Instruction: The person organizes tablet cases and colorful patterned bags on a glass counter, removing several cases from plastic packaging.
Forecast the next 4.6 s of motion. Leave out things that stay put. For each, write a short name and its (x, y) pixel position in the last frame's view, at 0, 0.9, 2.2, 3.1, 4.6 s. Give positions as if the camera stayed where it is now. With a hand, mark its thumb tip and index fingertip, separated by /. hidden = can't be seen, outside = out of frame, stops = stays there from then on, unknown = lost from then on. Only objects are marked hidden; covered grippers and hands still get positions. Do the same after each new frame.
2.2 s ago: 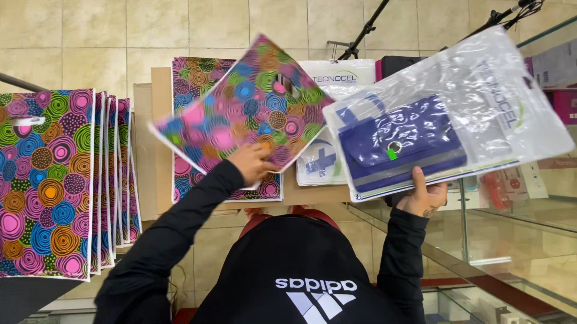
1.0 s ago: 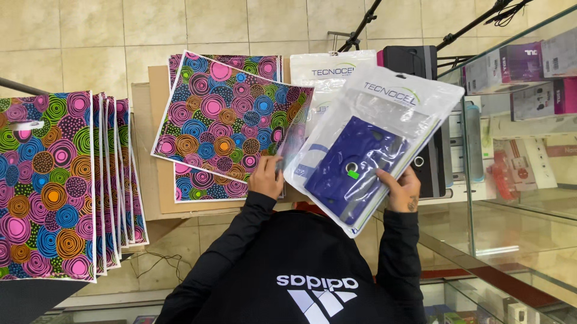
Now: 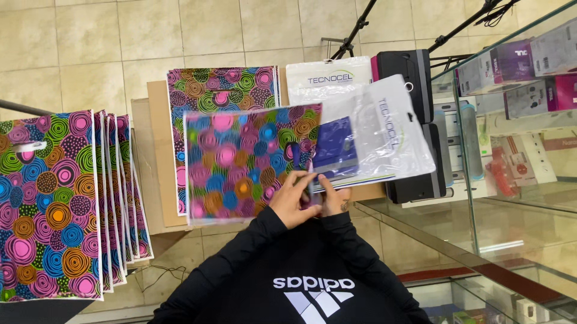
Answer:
colorful circle-patterned bag: (250, 165) (255, 177) outside outside hidden
blue tablet case in clear pouch: (361, 140) (297, 132) hidden hidden hidden
black tablet case: (422, 176) (422, 176) (422, 176) (422, 176) (424, 162)
left hand: (313, 208)/(316, 173) (243, 134)/(239, 121) unknown
right hand: (317, 172)/(333, 163) (335, 175)/(358, 144) (43, 90)/(67, 81) (287, 134)/(289, 135) (421, 220)/(423, 222)

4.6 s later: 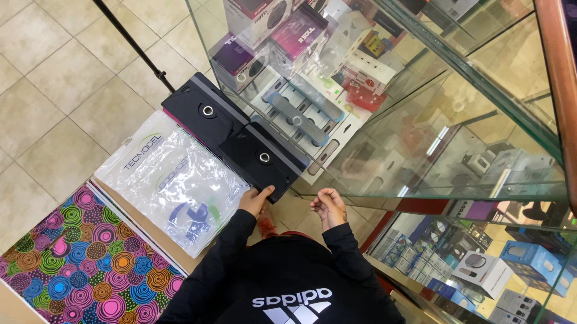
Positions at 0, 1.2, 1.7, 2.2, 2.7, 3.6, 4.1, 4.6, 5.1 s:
black tablet case: (264, 160) (212, 182) (221, 169) (225, 171) (242, 173) (228, 195) (210, 202) (98, 248) outside
clear Tecnocel pouch: (173, 183) (173, 183) (171, 198) (147, 254) (138, 258) (142, 255) (129, 223) (115, 236) (59, 302)
left hand: (275, 188)/(267, 200) (227, 216)/(224, 218) (193, 240)/(199, 235) (126, 311)/(135, 293) (205, 195)/(176, 199) (195, 232)/(193, 226) (185, 236)/(184, 230) (155, 245)/(149, 238) (84, 294)/(84, 284)
right hand: (318, 192)/(321, 192) (261, 170)/(249, 167) (267, 175)/(255, 163) (267, 176)/(259, 168) (276, 183)/(278, 163) (267, 193)/(266, 171) (250, 192)/(249, 176) (177, 251)/(152, 211) outside/(70, 314)

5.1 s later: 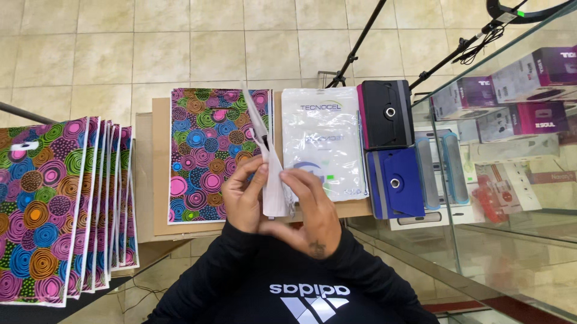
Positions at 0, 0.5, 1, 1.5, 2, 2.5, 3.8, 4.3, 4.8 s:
clear Tecnocel pouch: (269, 157) (273, 163) (291, 161) (305, 157) (311, 165) (309, 164) (279, 179) stops
left hand: (265, 165)/(266, 158) (213, 162)/(209, 158) (246, 176)/(241, 171) (254, 181)/(246, 179) (256, 186)/(248, 184) (264, 194)/(258, 176) (257, 186)/(256, 182) (250, 183)/(249, 180) (247, 183)/(246, 180)
right hand: (265, 231)/(283, 173) (320, 149)/(332, 131) (263, 177)/(265, 157) (263, 169)/(267, 168) (257, 176)/(264, 173) (262, 178)/(272, 178) (305, 169)/(310, 168) (312, 167)/(319, 168) (323, 163)/(328, 164)

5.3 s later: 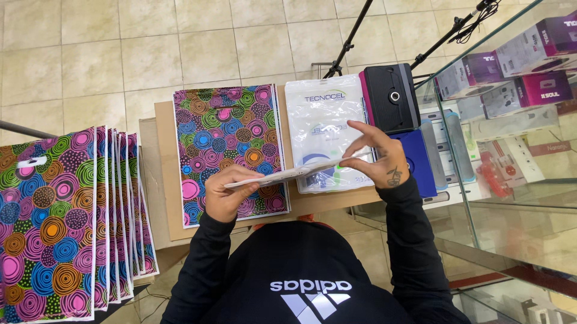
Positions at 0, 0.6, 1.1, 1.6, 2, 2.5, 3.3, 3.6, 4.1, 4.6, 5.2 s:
black tablet case: hidden hidden hidden (359, 143) (378, 169) (417, 165) (401, 183) (376, 184) (350, 158) (335, 163) (310, 171)
clear Tecnocel pouch: (293, 173) (294, 173) (301, 169) (395, 113) (408, 144) (461, 142) (441, 162) (400, 165) (386, 147) (366, 150) (337, 143)
colorful circle-patterned bag: (230, 153) (230, 153) (230, 153) (230, 153) (230, 155) (271, 137) (262, 134) (263, 135) (270, 155) (275, 177) (255, 178)
left hand: (260, 183)/(259, 180) (259, 184)/(258, 182) (251, 165)/(263, 168) (270, 166)/(264, 161) (271, 176)/(268, 169) (257, 180)/(261, 184) (302, 182)/(304, 170) (301, 184)/(304, 180) (316, 207)/(319, 190) (308, 157)/(312, 144) (273, 147)/(270, 141)
right hand: (339, 161)/(346, 128) (348, 162)/(360, 123) (333, 189)/(328, 149) (378, 152)/(402, 141) (394, 179)/(412, 172) (436, 191)/(461, 194) (428, 199)/(444, 199) (401, 181)/(415, 177) (370, 172)/(381, 175) (343, 184)/(352, 176) (317, 217)/(327, 196)

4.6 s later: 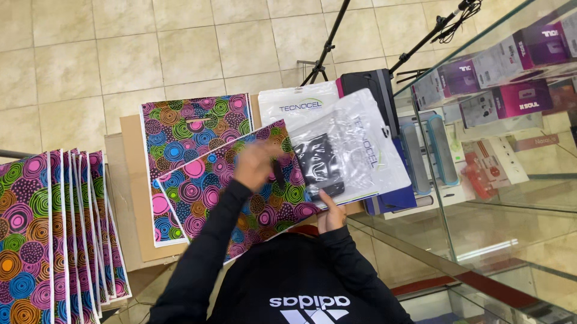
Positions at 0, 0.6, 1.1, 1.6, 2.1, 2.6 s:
black tablet case: (311, 168) (285, 178) hidden hidden hidden hidden
clear Tecnocel pouch: (343, 155) (311, 149) hidden hidden hidden hidden
colorful circle-patterned bag: (239, 192) (220, 193) (205, 195) outside outside outside
left hand: (280, 165)/(284, 151) (242, 157)/(240, 150) (151, 194)/(140, 177) outside unknown
right hand: (320, 190)/(329, 180) (291, 226)/(304, 203) (318, 178)/(332, 144) (127, 255)/(121, 223) (5, 154)/(6, 149) (91, 158)/(99, 155)

